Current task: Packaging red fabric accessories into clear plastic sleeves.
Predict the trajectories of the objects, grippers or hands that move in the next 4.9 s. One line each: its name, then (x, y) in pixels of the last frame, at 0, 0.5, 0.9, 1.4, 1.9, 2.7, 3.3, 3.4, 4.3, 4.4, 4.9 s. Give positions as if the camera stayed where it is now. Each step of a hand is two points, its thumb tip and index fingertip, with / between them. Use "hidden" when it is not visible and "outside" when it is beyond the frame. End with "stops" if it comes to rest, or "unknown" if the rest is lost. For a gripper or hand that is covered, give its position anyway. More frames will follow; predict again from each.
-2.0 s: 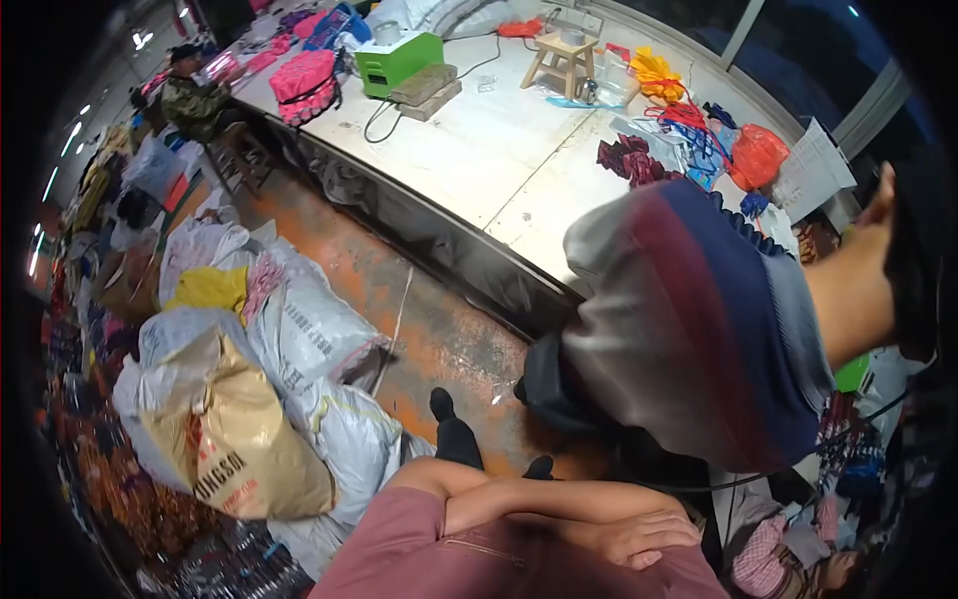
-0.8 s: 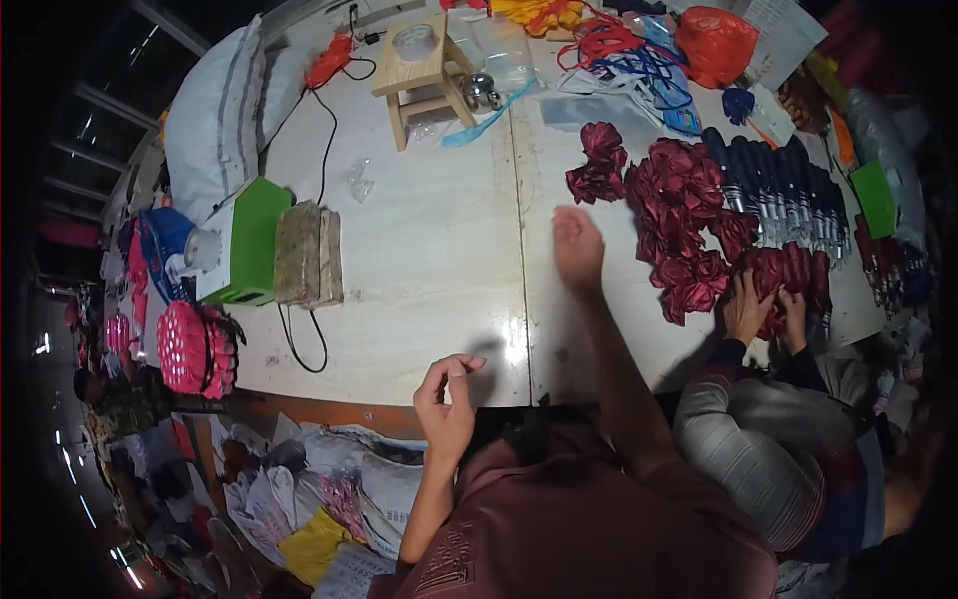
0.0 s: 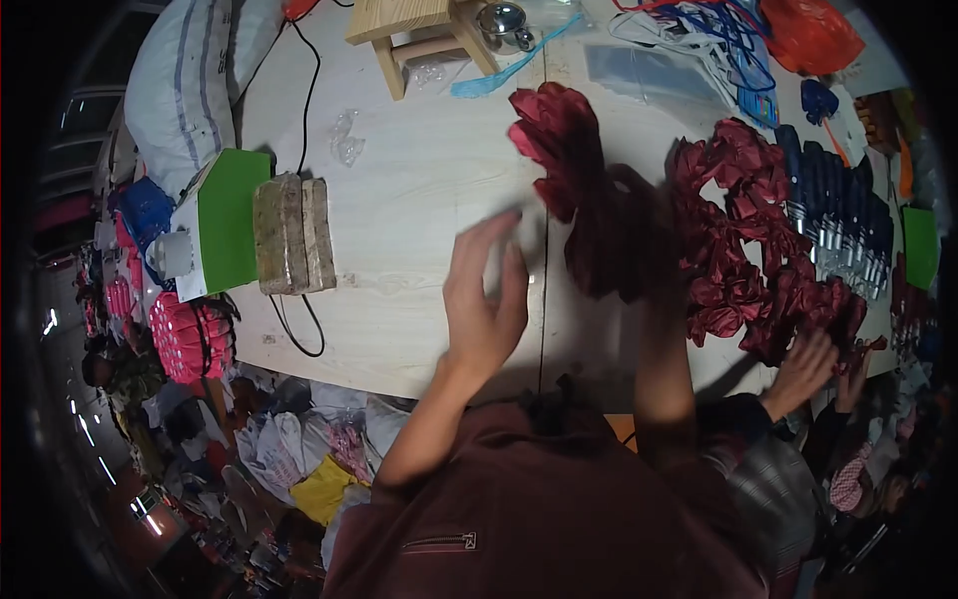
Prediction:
bundle of maroon fabric covers: (579, 187) (523, 283) (538, 337) (570, 308) (578, 300) (541, 220) (605, 188) stops
stack of clear plastic sleeves: (647, 73) (647, 73) (647, 73) (647, 73) (647, 73) (647, 73) (647, 73) (647, 73) (657, 86) (655, 87) (654, 94)
left hand: (519, 259)/(520, 225) (514, 378)/(502, 361) (513, 426)/(517, 413) (528, 389)/(542, 380) (547, 373)/(564, 365) (549, 216)/(559, 201) (676, 125)/(683, 133) (634, 67)/(638, 67) (647, 92)/(627, 51) (646, 91)/(622, 51) (634, 94)/(614, 66)
right hand: (611, 201)/(597, 180) (531, 314)/(516, 272) (531, 400)/(520, 360) (560, 405)/(554, 397) (580, 383)/(588, 377) (685, 281)/(678, 273) (729, 244)/(720, 242) (716, 234)/(707, 233) (704, 234)/(703, 235) stops

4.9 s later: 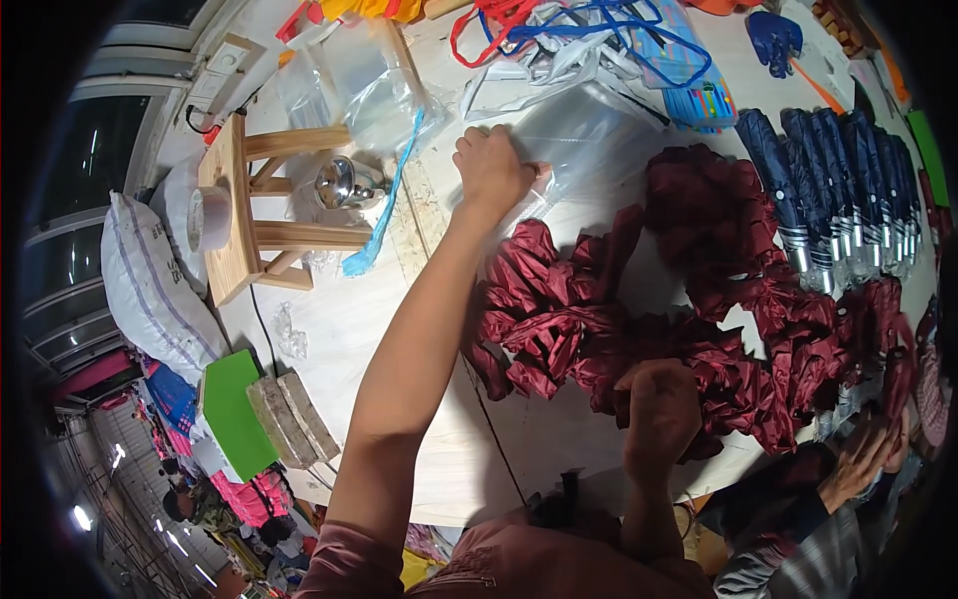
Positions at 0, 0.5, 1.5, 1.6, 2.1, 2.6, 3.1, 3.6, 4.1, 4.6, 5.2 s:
bundle of maroon fabric covers: (545, 311) (545, 311) (545, 311) (545, 311) (545, 311) (545, 311) (545, 311) (523, 279) (616, 274) (575, 326) (575, 326)
stack of clear plastic sleeves: (566, 150) (555, 154) (456, 114) (422, 125) (314, 349) (492, 389) (442, 401) (309, 438) (455, 396) (447, 424) (434, 430)
left hand: (540, 165)/(503, 140) (544, 172)/(547, 142) (349, 167)/(368, 106) (307, 196)/(318, 138) (272, 372)/(270, 340) (390, 414)/(398, 359) (348, 418)/(347, 368) (263, 460)/(266, 435) (446, 385)/(459, 365) (427, 391)/(414, 361) (454, 448)/(451, 440)
right hand: (640, 379)/(640, 377) (649, 377)/(650, 374) (623, 384)/(620, 381) (618, 386)/(615, 383) (573, 455)/(571, 446) (590, 509)/(590, 506) (581, 499)/(582, 497) (460, 369)/(445, 344) (565, 337)/(557, 315) (505, 447)/(497, 432) (519, 410)/(522, 384)

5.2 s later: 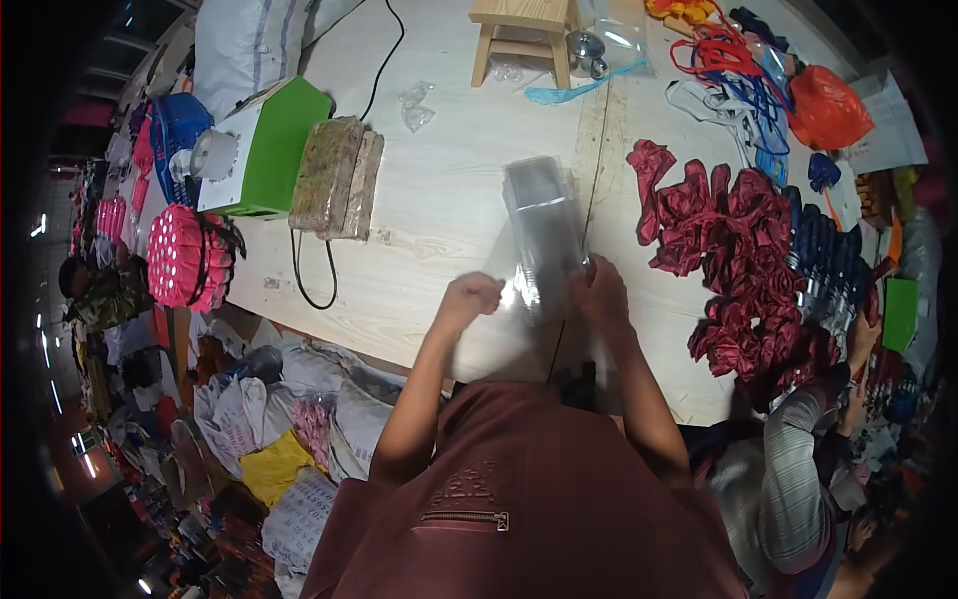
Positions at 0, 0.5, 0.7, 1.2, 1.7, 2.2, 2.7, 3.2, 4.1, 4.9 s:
single clear plastic sleeve: (527, 270) (521, 262) (526, 259) (550, 281) (543, 309) (590, 347) (584, 331) (589, 314) (596, 324) (603, 344)
left hand: (495, 291)/(491, 285) (474, 298)/(483, 294) (480, 302)/(492, 296) (535, 334)/(544, 334) (502, 342)/(509, 340) (564, 348)/(577, 354) (553, 334)/(569, 333) (559, 300)/(582, 302) (563, 321)/(587, 318) (565, 336)/(589, 342)
right hand: (583, 275)/(593, 257) (556, 280)/(568, 268) (550, 299)/(556, 299) (567, 340)/(560, 335) (571, 337)/(573, 328) (607, 370)/(628, 370) (604, 357)/(647, 374) unknown

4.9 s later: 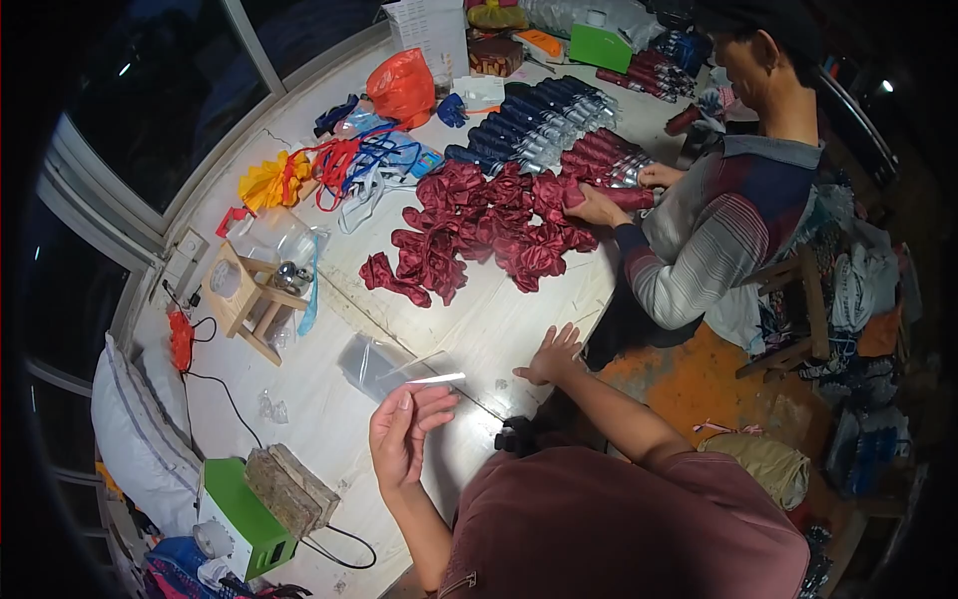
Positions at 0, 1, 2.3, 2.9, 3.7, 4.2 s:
single clear plastic sleeve: (428, 374) (436, 379) (431, 370) (423, 377) (384, 395) (393, 391)
left hand: (406, 398)/(424, 384) (415, 397)/(431, 378) (415, 398)/(429, 376) (408, 406)/(423, 387) (367, 420)/(378, 399) (370, 412)/(383, 389)

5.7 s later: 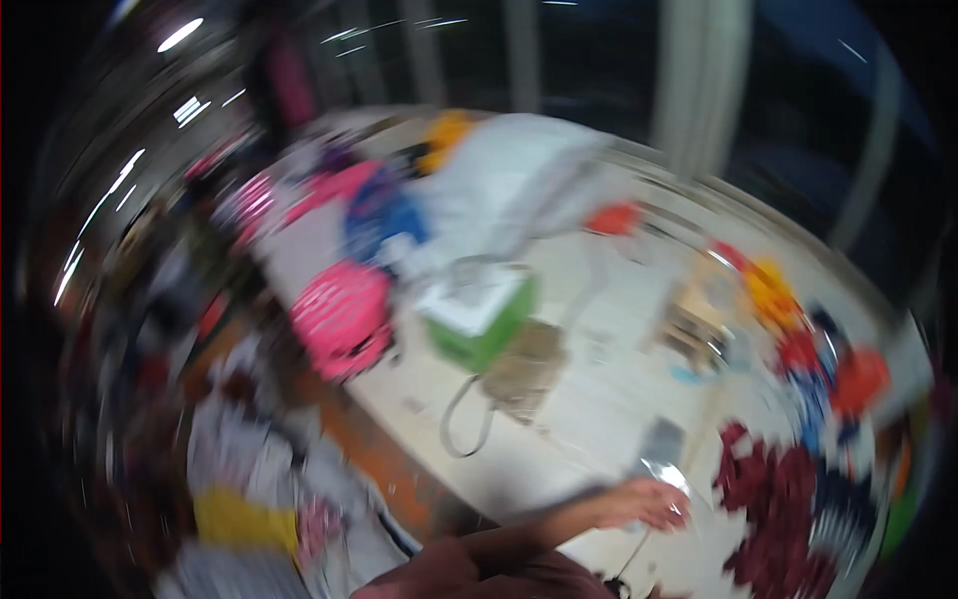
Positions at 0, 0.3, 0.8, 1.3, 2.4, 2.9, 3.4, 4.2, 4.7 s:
single clear plastic sleeve: (666, 479) (629, 451) (635, 451) (630, 459) (648, 462) (634, 472) (641, 481) (643, 493) (648, 499)
left hand: (673, 500)/(685, 502) (648, 469)/(663, 473) (648, 464)/(659, 468) (619, 453)/(625, 462) (627, 458)/(633, 461) (621, 460)/(628, 454) (631, 462)/(636, 461) (634, 466)/(641, 464) (634, 471)/(645, 473)
right hand: (643, 579)/(675, 577) (667, 515)/(693, 513) (648, 470)/(670, 475) (660, 574)/(700, 582) (642, 571)/(680, 581) stops

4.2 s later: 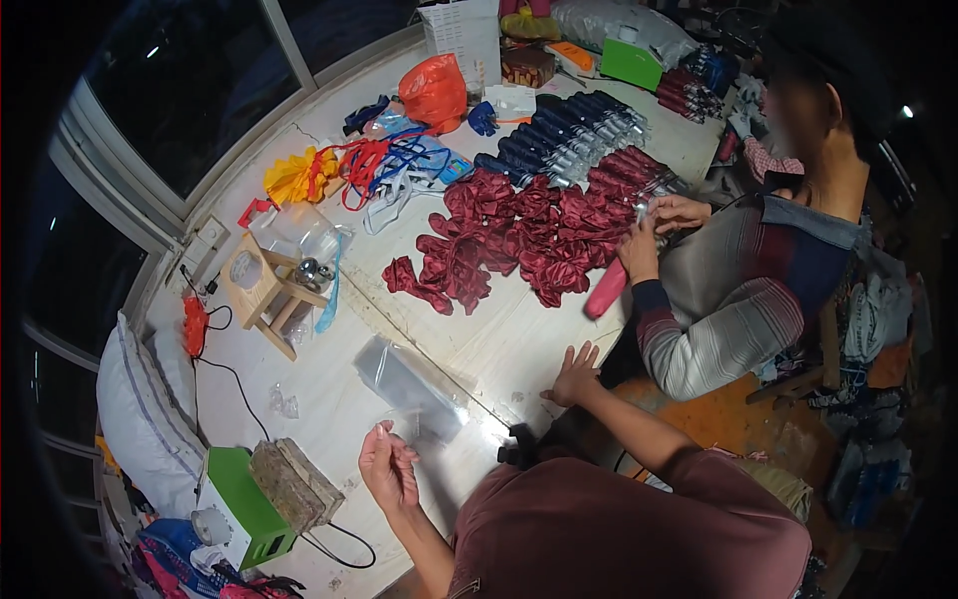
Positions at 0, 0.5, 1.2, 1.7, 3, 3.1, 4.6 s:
single clear plastic sleeve: (416, 425) (423, 424) (426, 422) (424, 416) (281, 404) (265, 407) (284, 406)
folded umbrella in red cover: (612, 280) (612, 280) (535, 333) (525, 332) (381, 423) (378, 435) (345, 460)
left hand: (379, 435)/(384, 421) (383, 437)/(393, 421) (396, 435)/(404, 421) (395, 428)/(405, 417) (284, 431)/(294, 408) (274, 431)/(284, 406) (335, 428)/(312, 411)
right hand: (544, 392)/(572, 350) (545, 391)/(573, 349) (610, 342)/(607, 331) (599, 343)/(602, 331) (487, 434)/(475, 404) (491, 441)/(479, 408) (482, 444)/(457, 406)

